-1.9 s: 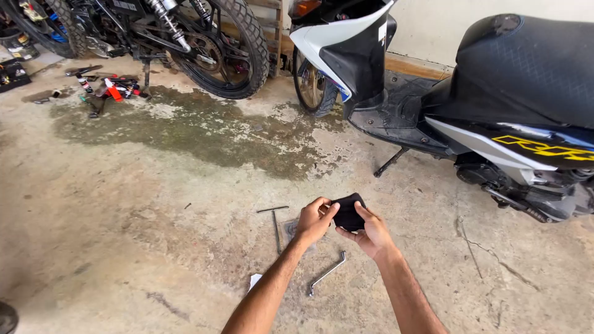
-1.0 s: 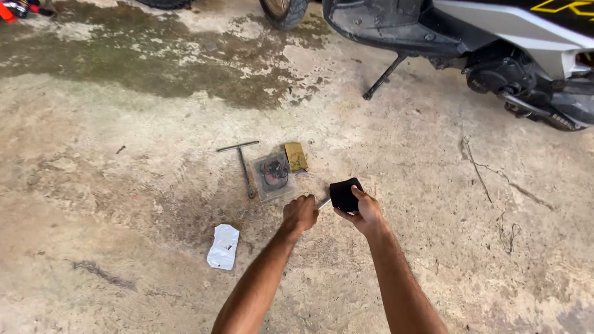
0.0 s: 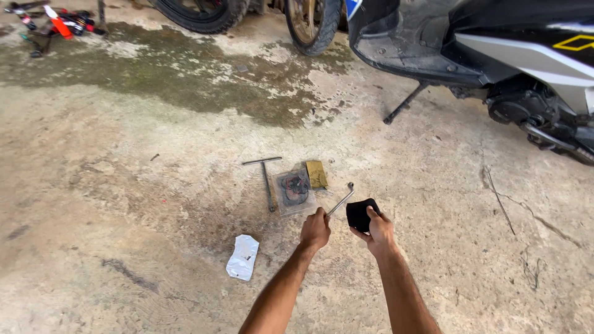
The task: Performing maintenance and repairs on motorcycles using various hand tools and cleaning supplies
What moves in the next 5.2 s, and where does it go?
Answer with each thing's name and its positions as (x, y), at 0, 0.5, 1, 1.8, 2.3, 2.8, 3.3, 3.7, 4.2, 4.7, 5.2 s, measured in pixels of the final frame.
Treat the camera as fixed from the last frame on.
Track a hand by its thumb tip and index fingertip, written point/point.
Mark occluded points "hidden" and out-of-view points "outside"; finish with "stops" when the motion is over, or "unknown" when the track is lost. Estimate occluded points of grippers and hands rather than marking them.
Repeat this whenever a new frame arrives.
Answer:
black cloth: (361, 214) (342, 171) (358, 141) (346, 151) (344, 149) (327, 160) (346, 153) (348, 165) (355, 160) (344, 169) (356, 139)
silver offset ring wrench: (334, 209) (316, 221) hidden hidden hidden hidden hidden hidden hidden hidden hidden
left hand: (328, 218)/(326, 217) (327, 180)/(331, 186) (320, 192)/(321, 194) (266, 184)/(268, 189) (270, 183)/(270, 188) (285, 184)/(273, 192) (288, 174)/(274, 186) (295, 176)/(273, 190) (309, 155)/(304, 199) (310, 158)/(311, 190) (313, 157)/(318, 201)
right hand: (369, 205)/(366, 212) (357, 159)/(340, 168) (368, 126)/(359, 131) (348, 132)/(339, 136) (337, 139)/(340, 145) (329, 154)/(329, 151) (350, 122)/(348, 125) (336, 138)/(333, 161) (378, 130)/(338, 120) (353, 143)/(340, 134) (361, 131)/(369, 127)

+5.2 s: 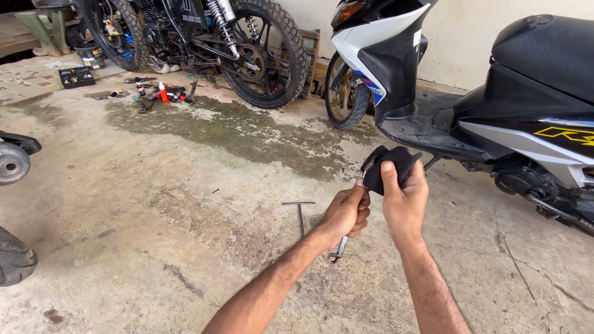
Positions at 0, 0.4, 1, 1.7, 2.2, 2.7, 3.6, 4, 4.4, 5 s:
black cloth: (387, 169) (378, 165) (426, 160) (403, 166) (384, 178) (358, 188) (375, 182) (384, 176) (382, 179) (387, 178)
silver offset ring wrench: (354, 206) (352, 205) (384, 195) (378, 178) (376, 191) (347, 183) (327, 160) (324, 158) (342, 169) (331, 166)
left hand: (360, 179)/(362, 206) (364, 177)/(366, 203) (380, 200)/(381, 219) (375, 187)/(372, 205) (362, 165)/(365, 156) (334, 153)/(334, 150) (329, 155)/(337, 160) (325, 151)/(336, 153) (350, 168)/(353, 164) (337, 163)/(343, 165)
right hand: (390, 163)/(394, 163) (363, 164)/(385, 140) (414, 154)/(433, 142) (392, 159)/(382, 157) (365, 178)/(364, 183) (343, 192)/(350, 218) (359, 181)/(355, 186) (372, 173)/(365, 172) (366, 183)/(368, 173) (381, 176)/(384, 172)

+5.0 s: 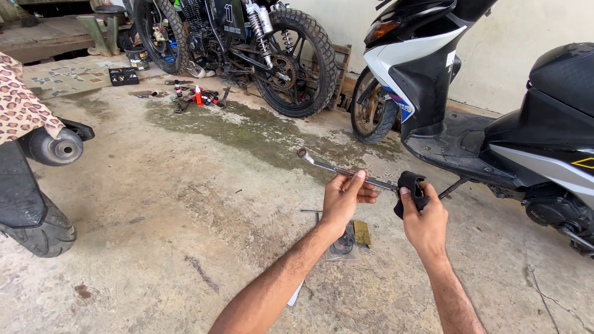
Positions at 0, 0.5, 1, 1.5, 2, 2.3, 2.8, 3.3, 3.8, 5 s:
black cloth: (411, 192) (405, 193) (388, 194) (396, 195) (418, 186) (411, 190) (394, 198) (359, 205) (355, 204) (407, 191)
silver offset ring wrench: (355, 175) (342, 174) (342, 176) (364, 175) (403, 187) (397, 203) (381, 183) (344, 174) (346, 174) (360, 200)
left hand: (361, 173)/(368, 176) (362, 173)/(364, 175) (359, 179)/(357, 189) (374, 185)/(376, 188) (390, 201)/(393, 218) (392, 206)/(397, 225) (386, 184)/(385, 176) (325, 149)/(330, 146) (347, 167)/(357, 170) (366, 206)/(359, 208)
right hand: (405, 189)/(408, 186) (396, 183)/(377, 197) (380, 192)/(380, 202) (385, 190)/(381, 210) (410, 176)/(393, 171) (395, 182)/(382, 200) (376, 203)/(383, 214) (351, 217)/(364, 218) (341, 216)/(358, 220) (399, 190)/(402, 196)

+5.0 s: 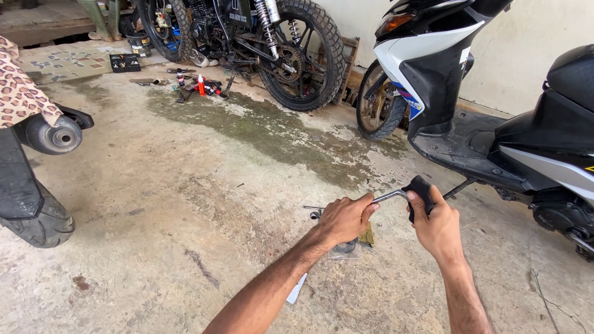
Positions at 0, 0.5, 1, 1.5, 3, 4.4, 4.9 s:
black cloth: (419, 195) (423, 209) (432, 204) (435, 204) (406, 216) (360, 207) (385, 205)
silver offset ring wrench: (369, 202) (364, 205) (374, 213) (373, 198) (356, 207) (333, 218) (343, 219)
left hand: (376, 208)/(368, 211) (368, 208)/(365, 208) (387, 218)/(377, 221) (379, 201)/(374, 203) (364, 212)/(355, 208) (345, 222)/(342, 222) (357, 226)/(354, 226)
right hand: (411, 193)/(414, 199) (409, 202)/(410, 218) (409, 195)/(419, 219) (438, 182)/(419, 204) (391, 200)/(389, 215) (357, 221)/(366, 217) (371, 202)/(385, 215)

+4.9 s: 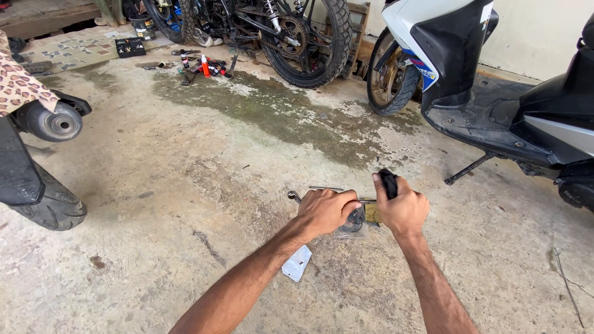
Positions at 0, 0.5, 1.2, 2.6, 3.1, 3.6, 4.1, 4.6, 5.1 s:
black cloth: (388, 183) (401, 179) (364, 186) (377, 190) (385, 185) (376, 180) (369, 192) (358, 206) (411, 181)
silver offset ring wrench: (342, 199) (344, 185) (375, 227) (339, 169) (346, 166) (319, 159) (324, 157) (337, 161) (347, 113)
left hand: (356, 205)/(354, 206) (345, 186)/(348, 190) (366, 191)/(360, 179) (317, 145)/(312, 156) (352, 182)/(356, 177) (326, 155)/(337, 159) (339, 155)/(344, 159) (354, 165)/(352, 170) (359, 118)/(358, 133)
right hand: (373, 180)/(389, 193) (427, 160)/(391, 168) (350, 203)/(353, 194) (355, 195)/(368, 195) (384, 168)/(375, 192) (380, 168)/(366, 178) (396, 169)/(361, 172) (350, 194)/(354, 197) (411, 171)/(413, 167)

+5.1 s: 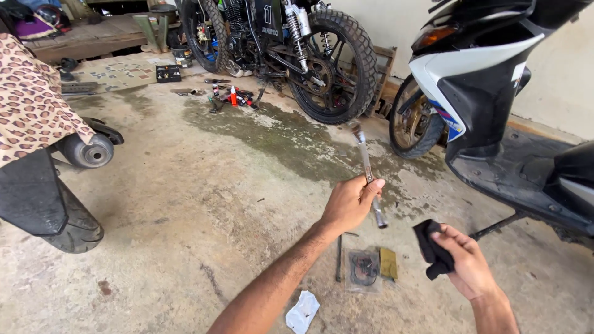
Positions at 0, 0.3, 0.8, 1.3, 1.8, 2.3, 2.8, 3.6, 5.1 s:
black cloth: (433, 248) (441, 212) (543, 74) outside hidden hidden outside outside outside
silver offset ring wrench: (368, 173) (392, 131) (485, 40) outside hidden hidden outside outside outside
left hand: (381, 182)/(379, 194) (387, 142)/(385, 149) (481, 22)/(455, 35) outside unknown
right hand: (434, 237)/(437, 233) (452, 172)/(434, 193) (533, 37)/(525, 42) outside unknown

